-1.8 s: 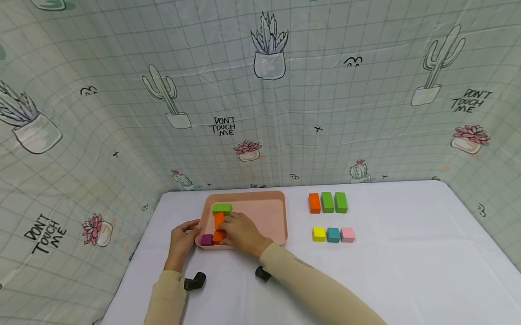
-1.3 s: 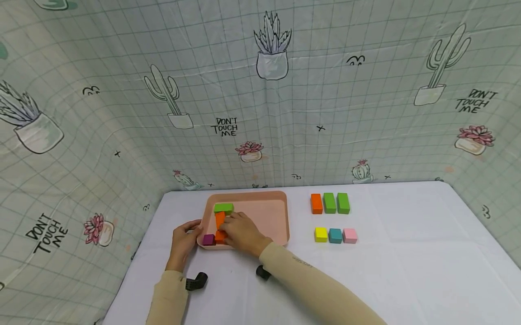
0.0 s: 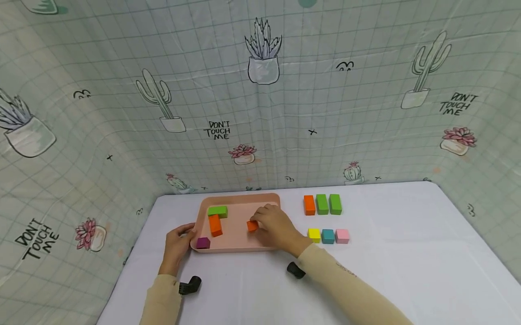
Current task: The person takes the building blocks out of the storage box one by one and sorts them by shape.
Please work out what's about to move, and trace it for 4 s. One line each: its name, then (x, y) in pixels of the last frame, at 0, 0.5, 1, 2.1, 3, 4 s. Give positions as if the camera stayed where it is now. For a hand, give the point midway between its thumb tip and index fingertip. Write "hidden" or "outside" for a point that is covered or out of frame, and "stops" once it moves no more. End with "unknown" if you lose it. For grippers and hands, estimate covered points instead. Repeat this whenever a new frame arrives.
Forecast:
orange cube block: (252, 226) (288, 220) (322, 218) (361, 234) (358, 236) (360, 238)
right hand: (257, 223) (290, 219) (326, 218) (364, 232) (359, 234) (308, 239)

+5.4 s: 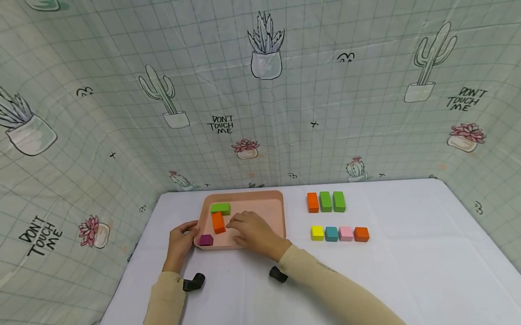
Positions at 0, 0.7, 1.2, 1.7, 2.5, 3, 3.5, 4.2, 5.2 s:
purple cube block: (206, 240) (206, 240) (206, 240) (205, 240) (204, 239) (214, 238) (233, 230) (300, 221) (372, 224)
right hand: (234, 231) (222, 232) (215, 234) (212, 237) (210, 237) (218, 235) (236, 228) (303, 220) (375, 225)

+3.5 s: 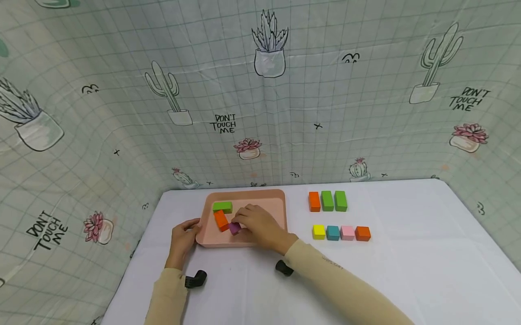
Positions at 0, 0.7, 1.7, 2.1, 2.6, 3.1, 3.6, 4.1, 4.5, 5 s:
purple cube block: (234, 227) (301, 220) (374, 224) (381, 229) (378, 233) stops
right hand: (238, 227) (305, 219) (377, 224) (383, 229) (381, 231) (380, 232) (379, 232) (379, 231) (369, 228) (317, 231)

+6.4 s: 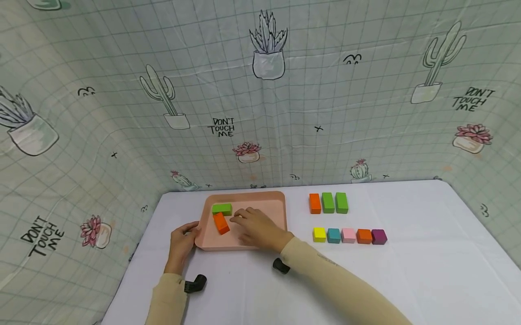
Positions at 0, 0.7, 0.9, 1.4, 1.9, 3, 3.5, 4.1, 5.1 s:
long orange block: (221, 223) (221, 223) (221, 223) (221, 224) (225, 228) (245, 226) (275, 220) (325, 214) (361, 201)
right hand: (237, 228) (228, 223) (227, 223) (223, 224) (226, 227) (245, 225) (277, 220) (326, 214) (360, 201)

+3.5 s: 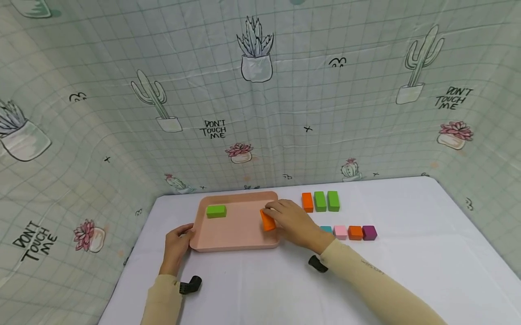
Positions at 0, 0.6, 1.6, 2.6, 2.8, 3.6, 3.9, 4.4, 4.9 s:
long orange block: (268, 219) (315, 211) (351, 199) (347, 200) stops
right hand: (270, 219) (317, 212) (351, 199) (348, 201) (348, 200) (333, 197) (312, 204) (286, 209) (262, 213)

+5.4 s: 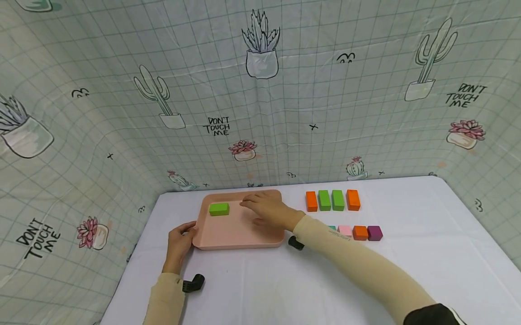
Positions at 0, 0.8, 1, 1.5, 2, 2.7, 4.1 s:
long green block: (219, 209) (219, 209) (219, 209) (219, 209) (219, 209) (218, 210) (234, 206)
right hand: (249, 212) (239, 208) (237, 206) (231, 206) (228, 209) (221, 205) (235, 206)

